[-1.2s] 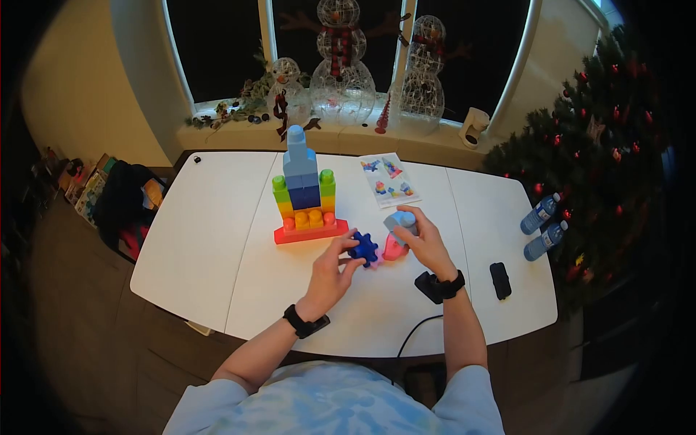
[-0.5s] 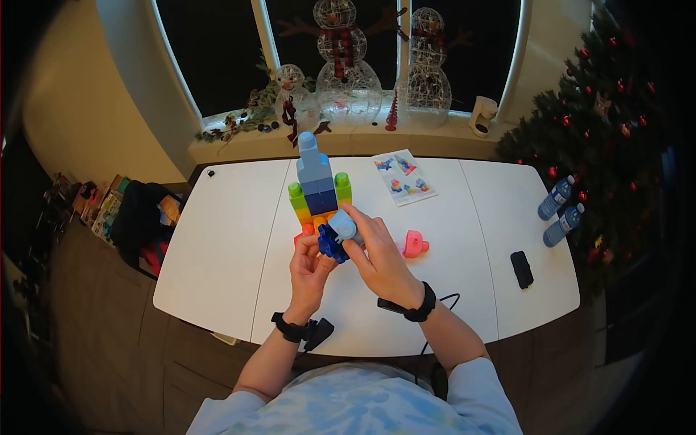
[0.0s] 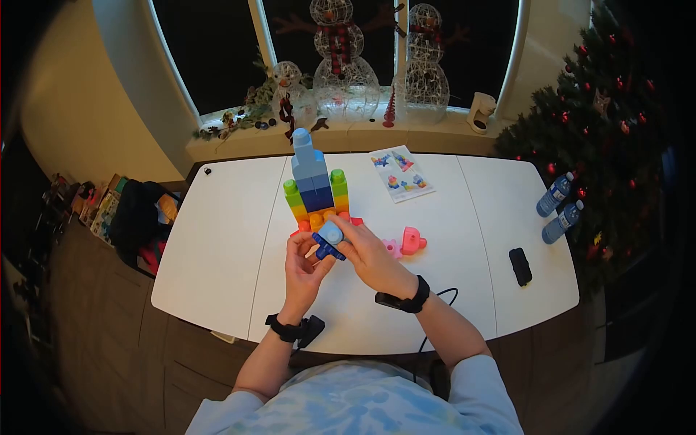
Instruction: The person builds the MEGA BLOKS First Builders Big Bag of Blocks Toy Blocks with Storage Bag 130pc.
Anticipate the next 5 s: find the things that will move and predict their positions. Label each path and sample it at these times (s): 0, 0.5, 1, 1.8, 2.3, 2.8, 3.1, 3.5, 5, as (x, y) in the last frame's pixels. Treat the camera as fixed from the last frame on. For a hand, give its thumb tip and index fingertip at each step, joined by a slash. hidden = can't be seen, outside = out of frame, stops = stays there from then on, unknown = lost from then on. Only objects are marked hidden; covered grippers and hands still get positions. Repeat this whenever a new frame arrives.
dark blue gear piece: (327, 248) (324, 261) (336, 262) (336, 262) (336, 262) (336, 262) (336, 262) (336, 262) (312, 224)
small light blue block: (331, 233) (335, 256) (329, 250) (329, 250) (329, 250) (329, 250) (329, 250) (329, 250) (315, 213)
light pink gear piece: (393, 249) (393, 249) (393, 249) (388, 232) (372, 236) (370, 237) (375, 239) (367, 259) (381, 254)
small coral pink block: (412, 241) (411, 241) (411, 241) (395, 243) (386, 245) (382, 245) (383, 245) (377, 251) (384, 245)
left hand: (330, 252)/(314, 231) (330, 273)/(314, 255) (389, 268)/(382, 229) (378, 242)/(376, 223) (354, 240)/(358, 221) (355, 246)/(356, 224) (365, 253)/(361, 225) (366, 278)/(357, 237) (313, 232)/(306, 199)
right hand: (339, 243)/(334, 213) (369, 234)/(368, 221) (413, 249)/(412, 219) (394, 256)/(394, 224) (379, 261)/(384, 228) (375, 262)/(377, 222) (373, 262)/(374, 219) (367, 262)/(377, 239) (382, 256)/(383, 240)

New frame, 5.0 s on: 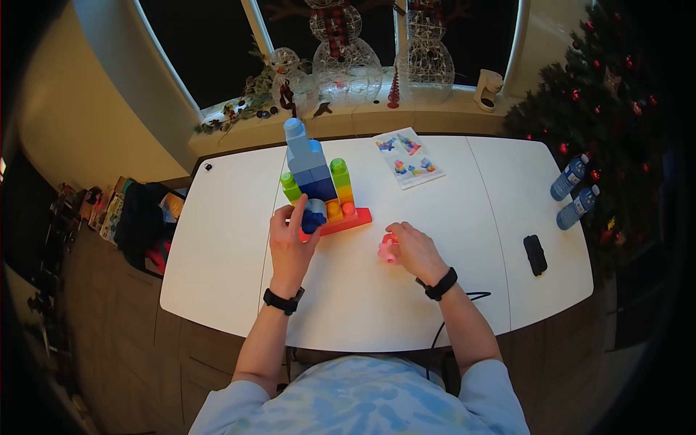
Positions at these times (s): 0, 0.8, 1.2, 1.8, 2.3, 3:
light pink gear piece: (387, 252) (391, 252) (385, 253) (342, 224) (334, 218) (330, 216)
small coral pink block: (391, 239) (394, 239) (387, 243) (339, 210) (328, 205) (326, 204)
right hand: (390, 249)/(391, 231) (397, 235)/(392, 228) (383, 255)/(384, 233) (344, 218)/(345, 193) (334, 201)/(336, 195) (335, 199)/(333, 196)

